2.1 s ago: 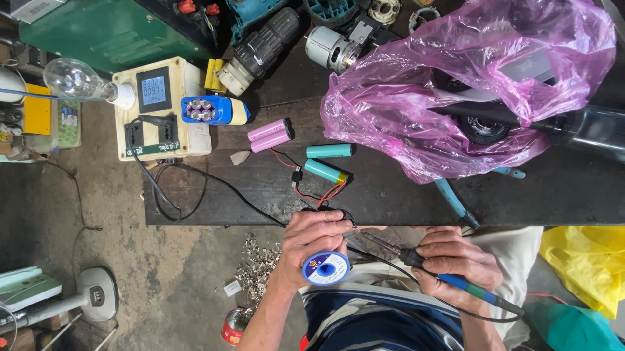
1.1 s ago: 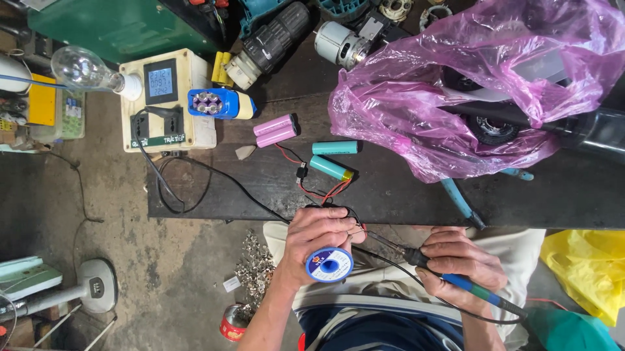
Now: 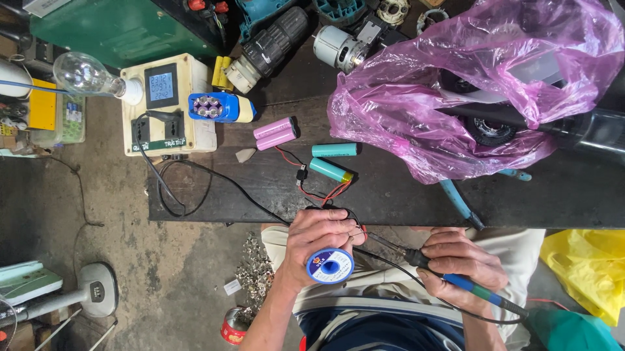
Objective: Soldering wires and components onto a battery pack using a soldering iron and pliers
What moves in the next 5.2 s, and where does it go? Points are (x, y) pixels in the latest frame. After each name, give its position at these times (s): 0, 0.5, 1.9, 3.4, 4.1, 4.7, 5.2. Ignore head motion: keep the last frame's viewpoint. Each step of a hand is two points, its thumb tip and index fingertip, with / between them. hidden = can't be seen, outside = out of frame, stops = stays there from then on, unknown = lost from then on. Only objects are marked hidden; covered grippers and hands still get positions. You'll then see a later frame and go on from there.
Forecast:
blue-handled soldering iron: (438, 273) (439, 273) (465, 263) (433, 251) (396, 272) (396, 252) (389, 179)
blue spool of solder wire: (330, 265) (331, 266) (221, 191) (219, 200) stops
thin black wire lead: (353, 214) (353, 214) (349, 197) (354, 205) (348, 258) (338, 245) (326, 175)
left hand: (352, 235)/(351, 242) (354, 235)/(353, 241) (243, 193)/(224, 167) (336, 232)/(336, 223) (340, 275)/(345, 242) (332, 241)/(338, 245) (323, 173)/(332, 172)
right hand: (417, 269)/(431, 268) (416, 271)/(431, 268) (458, 274)/(455, 270) (405, 258)/(417, 253) (360, 276)/(375, 277) (358, 272)/(384, 261) (382, 184)/(373, 179)

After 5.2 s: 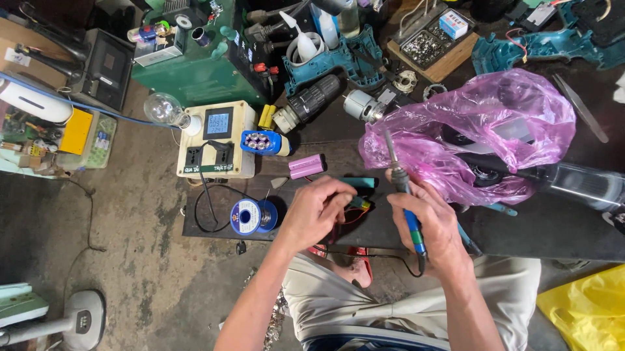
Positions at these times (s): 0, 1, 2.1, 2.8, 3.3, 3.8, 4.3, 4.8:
blue-handled soldering iron: (404, 200) (398, 208) (453, 282) (423, 263) (428, 263) (417, 261) (469, 281) (457, 278)
teal battery cell with yellow tape and wires: (358, 203) (366, 220) (353, 220) stops
plain teal battery cell: (357, 182) (369, 211) (360, 205) stops
thin black wire lead: (348, 202) (360, 210) (370, 229) (368, 260) (390, 266) (379, 259) (353, 217) (354, 206)
left hand: (348, 198)/(354, 198) (356, 207)/(361, 212) (394, 238)/(395, 228) (367, 244)/(370, 227) (402, 283)/(395, 256) (388, 260)/(389, 254) (377, 215)/(379, 215) (374, 211)/(372, 214)
right hand: (398, 205)/(393, 198) (392, 225)/(386, 203) (427, 285)/(442, 277) (397, 256)/(418, 275) (401, 273)/(425, 266) (390, 262)/(412, 260) (481, 296)/(455, 270) (442, 272)/(451, 267)

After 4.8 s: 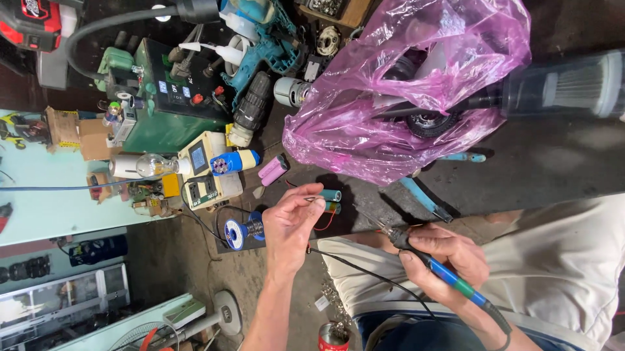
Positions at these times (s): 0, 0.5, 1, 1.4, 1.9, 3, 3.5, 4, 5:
blue-handled soldering iron: (423, 256) (415, 252) (408, 247) (402, 244) (403, 244) (404, 241) (405, 241) (406, 240) (400, 244)
thin black wire lead: (312, 200) (313, 209) (328, 208) (332, 208) (334, 216) stops
left hand: (323, 203)/(320, 208) (325, 205)/(325, 198) (333, 202)/(329, 200) (335, 204)/(331, 200) (335, 198)/(335, 197) stops
right hand: (403, 253)/(415, 244) (397, 246)/(409, 239) (388, 239)/(401, 235) (387, 234)/(396, 233) (387, 233)/(397, 233) (385, 232)/(397, 229) (384, 231)/(397, 227) (385, 230)/(396, 226) (380, 235)/(396, 233)

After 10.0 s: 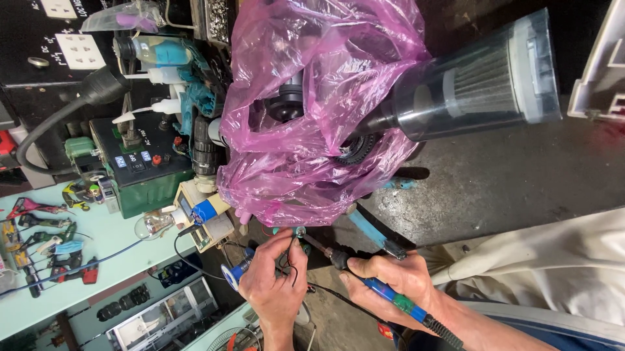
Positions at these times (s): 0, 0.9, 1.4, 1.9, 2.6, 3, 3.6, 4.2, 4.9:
right hand: (344, 271)/(353, 268) (342, 270)/(355, 272) (342, 274)/(353, 270) (343, 272)/(354, 270) (343, 276)/(352, 269) (343, 267)/(354, 269) (355, 279)/(366, 270) (349, 279)/(362, 274) (362, 278)/(359, 275)

